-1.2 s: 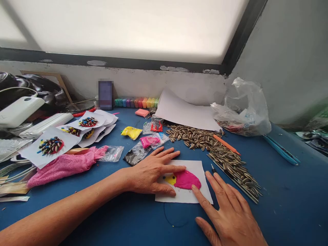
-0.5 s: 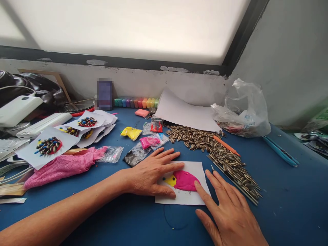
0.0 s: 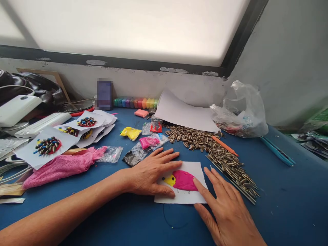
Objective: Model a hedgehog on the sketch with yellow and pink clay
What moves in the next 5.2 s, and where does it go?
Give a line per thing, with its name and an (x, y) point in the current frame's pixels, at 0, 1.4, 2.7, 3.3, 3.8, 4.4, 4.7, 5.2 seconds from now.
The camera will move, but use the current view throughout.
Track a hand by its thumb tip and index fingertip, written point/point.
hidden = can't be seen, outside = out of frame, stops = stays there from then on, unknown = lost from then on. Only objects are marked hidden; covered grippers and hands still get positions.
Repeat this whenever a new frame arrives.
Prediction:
left hand: (175, 199)/(184, 164) (175, 199)/(184, 164) (164, 160)/(165, 159) (163, 160)/(166, 159) (148, 134)/(155, 132) (152, 140)/(156, 135) (154, 135)/(156, 133) (141, 150)/(143, 144)
right hand: (197, 200)/(194, 177) (205, 202)/(198, 191) (230, 193)/(230, 193) (200, 160)/(201, 166) (196, 158)/(192, 151) (181, 182)/(172, 183) (180, 183)/(170, 182) (164, 202)/(168, 219)

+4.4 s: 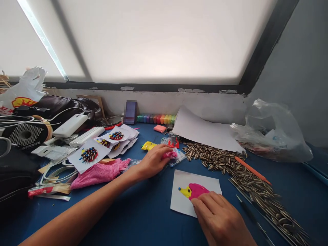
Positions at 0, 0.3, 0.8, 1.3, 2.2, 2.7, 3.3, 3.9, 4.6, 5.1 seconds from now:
small clear bag of black clay: (153, 173) (153, 173) (152, 175) (159, 174) (166, 213) (186, 190) (186, 200) (193, 196) stops
left hand: (169, 157)/(174, 152) (171, 152)/(173, 150) (158, 166)/(161, 160) (167, 160)/(163, 162) (190, 196)/(196, 183) (193, 184)/(192, 186) (197, 194)/(195, 199) (197, 192)/(193, 195) (201, 189)/(197, 186) (200, 189)/(200, 180)
right hand: (200, 207)/(190, 207) (199, 208)/(189, 206) (182, 227)/outside (182, 228)/outside (192, 189)/(188, 205) (204, 184)/(201, 202) (193, 197)/(195, 204) (201, 193)/(198, 198) (196, 193)/(188, 192) (194, 194)/(191, 196)

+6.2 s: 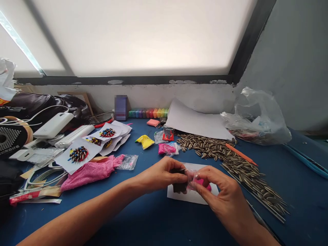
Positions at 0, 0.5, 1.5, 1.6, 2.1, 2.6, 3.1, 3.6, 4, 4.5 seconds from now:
small clear bag of black clay: (186, 181) (185, 181) (173, 198) (174, 199) (174, 199) (171, 194) (170, 204) (169, 209) (173, 215) (173, 203)
left hand: (194, 180)/(190, 186) (192, 177)/(190, 182) (198, 176)/(188, 183) (198, 173)/(189, 179) (195, 176)/(193, 175) (196, 176)/(194, 174) (198, 177)/(207, 191) (199, 196)/(210, 192) (203, 203)/(210, 203) (201, 189)/(192, 187)
right hand: (191, 179)/(190, 184) (194, 179)/(192, 185) (192, 177)/(182, 179) (192, 176)/(182, 177) (194, 178)/(186, 176) (195, 174)/(188, 168) (194, 176)/(195, 166) (196, 177)/(197, 162) (193, 177)/(195, 162) (207, 173)/(210, 184)

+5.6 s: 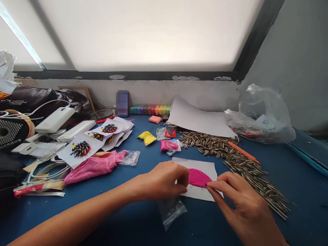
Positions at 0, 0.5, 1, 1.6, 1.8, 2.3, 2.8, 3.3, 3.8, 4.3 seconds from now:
small clear bag of black clay: (171, 209) (174, 217) stops
left hand: (184, 191)/(186, 191) (187, 198)/(190, 198) stops
right hand: (210, 188)/(208, 190) (208, 190)/(203, 194) (206, 191)/(204, 195) (208, 194)/(200, 191) (213, 204)/(203, 191) (209, 205)/(201, 190) (212, 207)/(204, 199) (211, 206)/(201, 200) (213, 209)/(203, 204) (214, 211)/(201, 206)

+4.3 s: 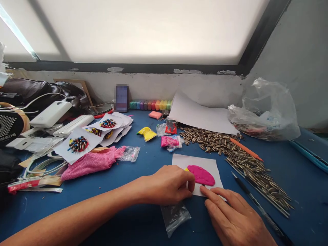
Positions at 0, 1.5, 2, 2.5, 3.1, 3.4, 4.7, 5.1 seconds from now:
small clear bag of black clay: (174, 215) (178, 212) (182, 192) (194, 167) (193, 172) (194, 173) (194, 176) (194, 178)
left hand: (188, 195)/(192, 195) (195, 189)/(194, 191) (197, 157)/(191, 166) (199, 159)/(193, 161) (201, 162)/(196, 166) (202, 164)/(197, 165) (196, 164)/(192, 172) (197, 164)/(189, 174)
right hand: (216, 209)/(202, 203) (222, 189)/(226, 200) (195, 198)/(187, 209) (205, 160)/(206, 171) (203, 167)/(201, 171) (202, 167)/(203, 176) (202, 169)/(194, 172) (195, 173)/(193, 181)

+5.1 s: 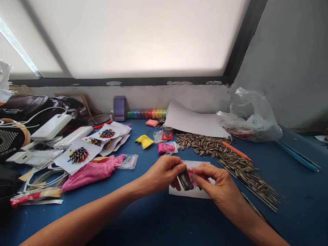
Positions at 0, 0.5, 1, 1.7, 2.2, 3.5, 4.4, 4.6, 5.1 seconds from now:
small clear bag of black clay: (188, 179) (189, 179) (191, 179) (190, 182) (191, 184) (156, 173) (147, 168) stops
tiny piece of black clay: (200, 188) (200, 188) (200, 188) (200, 188) (200, 188) (200, 188) (205, 181) (206, 179) hidden
left hand: (190, 166)/(184, 176) (192, 173)/(188, 180) (196, 172)/(189, 176) (194, 173)/(191, 176) (196, 175)/(189, 177) (162, 156)/(158, 161) (169, 172)/(177, 171) (173, 172)/(179, 172) (203, 175)/(204, 193)
right hand: (188, 174)/(188, 183) (192, 170)/(189, 178) (192, 171)/(190, 179) (194, 171)/(191, 176) (194, 172)/(193, 182) (199, 169)/(198, 176) (202, 170)/(203, 173) (204, 168)/(208, 177) (194, 177)/(200, 181)

